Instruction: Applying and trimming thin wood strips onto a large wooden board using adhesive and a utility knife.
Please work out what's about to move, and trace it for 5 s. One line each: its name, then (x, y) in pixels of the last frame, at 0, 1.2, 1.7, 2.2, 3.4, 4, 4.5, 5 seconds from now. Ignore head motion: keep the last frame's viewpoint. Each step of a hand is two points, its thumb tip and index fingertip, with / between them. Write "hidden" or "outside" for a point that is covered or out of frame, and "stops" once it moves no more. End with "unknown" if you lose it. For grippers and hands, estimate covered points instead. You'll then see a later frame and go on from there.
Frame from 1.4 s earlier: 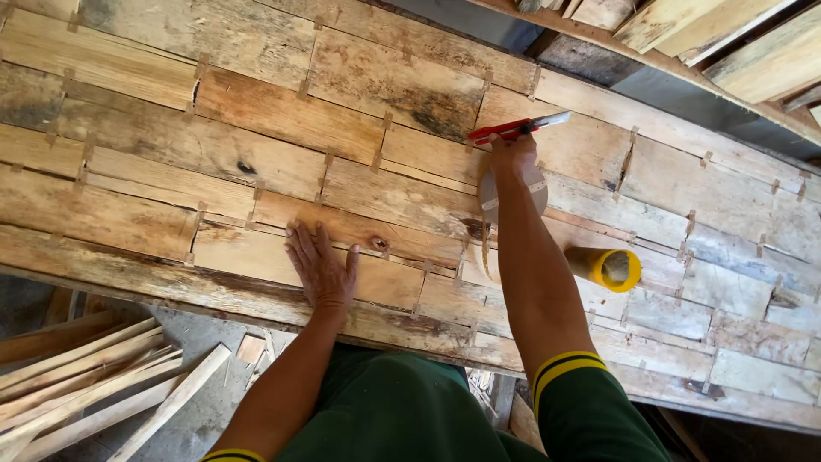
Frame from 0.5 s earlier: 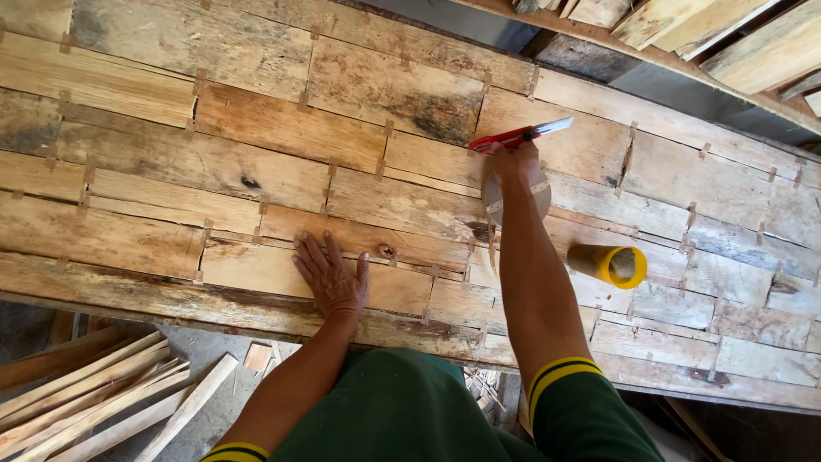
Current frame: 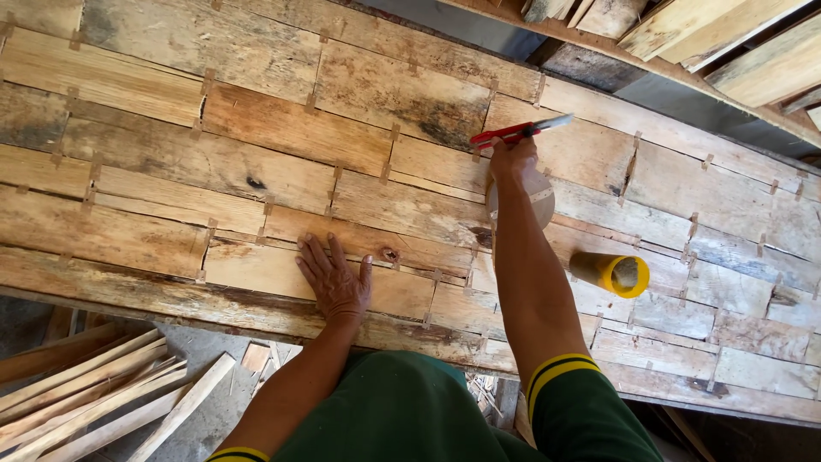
red utility knife: (521, 130) (523, 132) (525, 144) (525, 133) (539, 70) (543, 90) (540, 87) (583, 107)
right hand: (494, 138)/(509, 137) (495, 139)/(510, 141) (500, 154)/(510, 155) (500, 144)/(514, 144) (512, 75)/(527, 76) (516, 93)/(529, 94) (512, 91)/(526, 90) (559, 103)/(573, 105)

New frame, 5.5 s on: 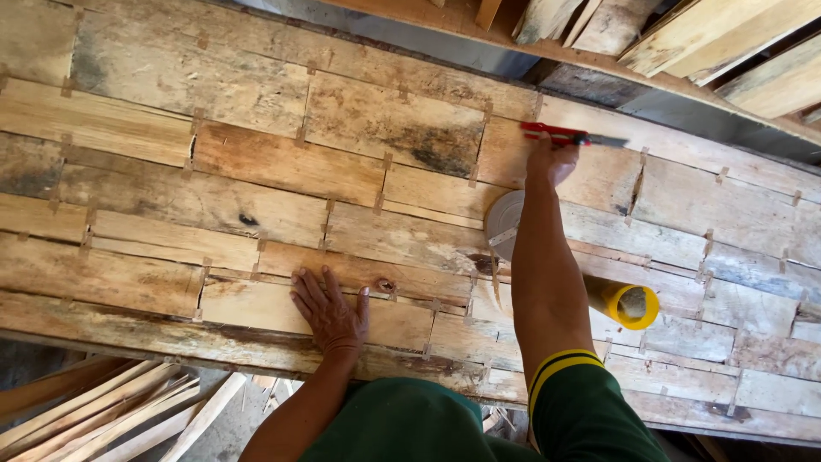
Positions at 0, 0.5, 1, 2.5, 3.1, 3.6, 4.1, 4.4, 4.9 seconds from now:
red utility knife: (571, 135) (429, 135) (435, 138) (423, 145) (428, 177) (426, 171) (420, 166) (413, 179) (417, 187)
right hand: (545, 131)/(557, 134) (406, 146)/(416, 143) (413, 153)/(430, 155) (405, 162)/(415, 154) (406, 188)/(414, 184) (404, 182)/(417, 175) (400, 178)/(414, 168) (391, 194)/(405, 189) (394, 200)/(405, 196)

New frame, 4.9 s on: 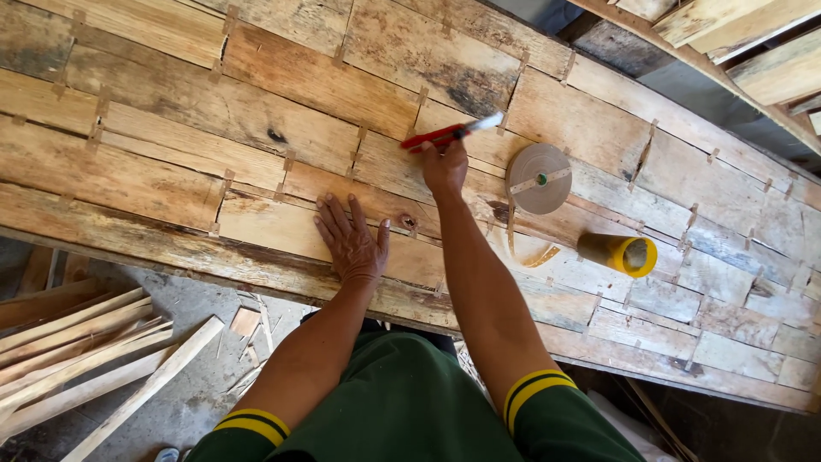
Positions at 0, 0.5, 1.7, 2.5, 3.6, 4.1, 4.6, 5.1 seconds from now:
red utility knife: (450, 132) (454, 144) (536, 224) (535, 218) (523, 244) (535, 251) (518, 255) (525, 263)
left hand: (386, 218)/(346, 192) (389, 220)/(345, 194) (429, 315)/(410, 267) (430, 327)/(429, 280) stops
right hand: (426, 142)/(436, 140) (431, 150)/(441, 146) (514, 222)/(527, 223) (513, 220)/(527, 221) (500, 245)/(512, 246) (511, 253)/(521, 255) (495, 261)/(509, 261) (502, 267)/(514, 266)

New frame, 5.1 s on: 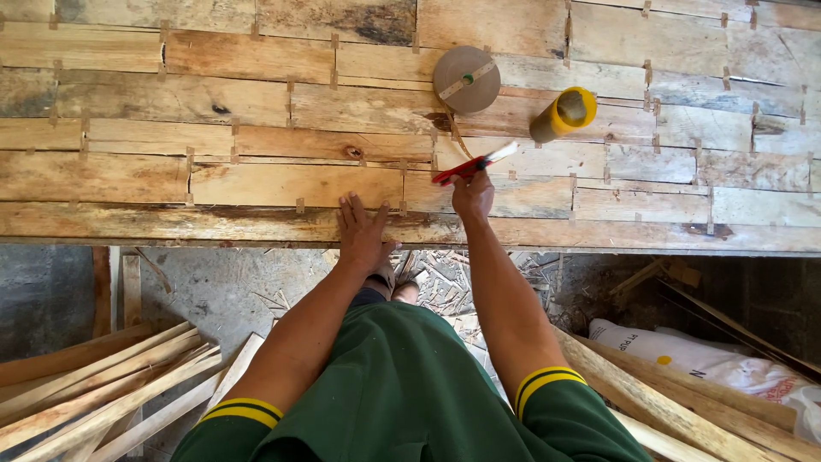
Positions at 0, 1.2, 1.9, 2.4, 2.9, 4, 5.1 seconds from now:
red utility knife: (475, 164) (518, 201) (494, 197) (495, 203) (496, 206) (496, 215) (500, 220)
left hand: (397, 243)/(385, 200) (391, 245)/(383, 197) (375, 258)/(373, 208) (361, 271)/(366, 213) (360, 273)/(367, 212) (360, 271)/(365, 212) (362, 272)/(372, 219)
right hand: (454, 176)/(467, 172) (495, 199)/(506, 197) (478, 202)/(488, 201) (469, 203)/(478, 204) (469, 207)/(479, 206) (475, 219)/(485, 220) (480, 223)/(492, 222)

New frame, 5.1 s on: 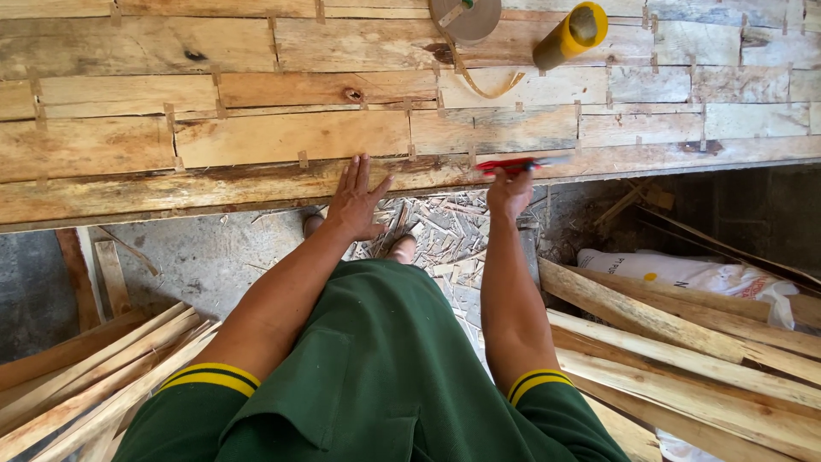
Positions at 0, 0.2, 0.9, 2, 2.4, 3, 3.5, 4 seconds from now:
red utility knife: (518, 164) (537, 184) (535, 209) (551, 215) (542, 222) (532, 142) (519, 124) (510, 122)
brown paper tape strip: (511, 83) (511, 83) (511, 83) (501, 75) (490, 82) (472, 93) (479, 106) (477, 109)
left hand: (387, 230)/(391, 174) (386, 233)/(386, 180) (405, 240)/(400, 203) (499, 81)/(500, 81) (484, 77)/(491, 67) (484, 88)/(489, 82) (481, 101)/(498, 89) (476, 103)/(496, 94)
right hand: (497, 169)/(509, 167) (516, 181)/(530, 180) (515, 209)/(522, 207) (544, 230)/(540, 222) (537, 234)/(532, 225) (536, 164)/(538, 160) (531, 141)/(534, 133) (527, 141)/(528, 140)

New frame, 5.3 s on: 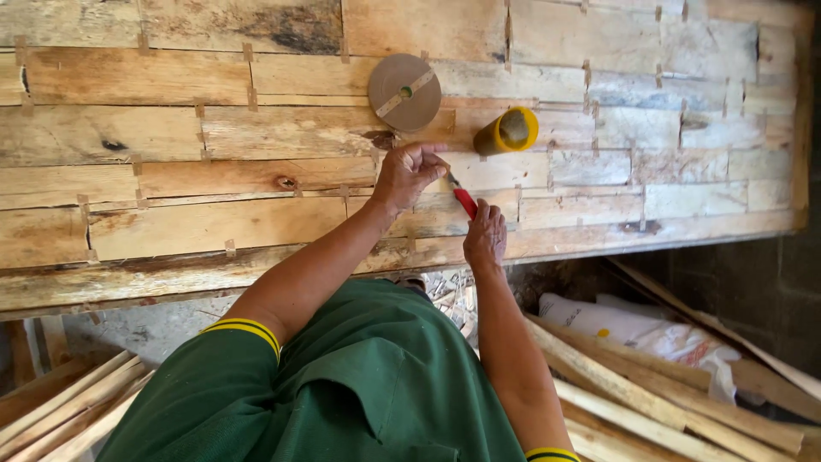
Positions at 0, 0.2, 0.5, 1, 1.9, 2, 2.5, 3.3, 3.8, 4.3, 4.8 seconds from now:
red utility knife: (463, 198) (469, 203) (483, 208) stops
brown paper tape strip: (440, 163) (457, 174) (493, 171) (524, 155) (523, 126) (516, 129) (517, 131) (525, 131) (530, 134) (518, 130) (528, 138)
left hand: (445, 170)/(446, 151) (461, 172)/(461, 164) (488, 169)/(490, 165) (519, 154)/(519, 152) (489, 128)/(475, 118) (504, 131)/(474, 117) (514, 124)/(482, 114) (522, 124)/(514, 112) (523, 130)/(520, 130) (513, 128)/(510, 129) (530, 131)/(526, 128)
right hand: (469, 224)/(480, 200) (476, 220)/(487, 195) (510, 171)/(501, 165) (521, 164)/(525, 150) (527, 127)/(549, 119) (526, 132)/(548, 123) (529, 132)/(553, 126) (536, 136)/(559, 123) (538, 135)/(560, 119) (543, 136)/(552, 133) (534, 136)/(539, 131)

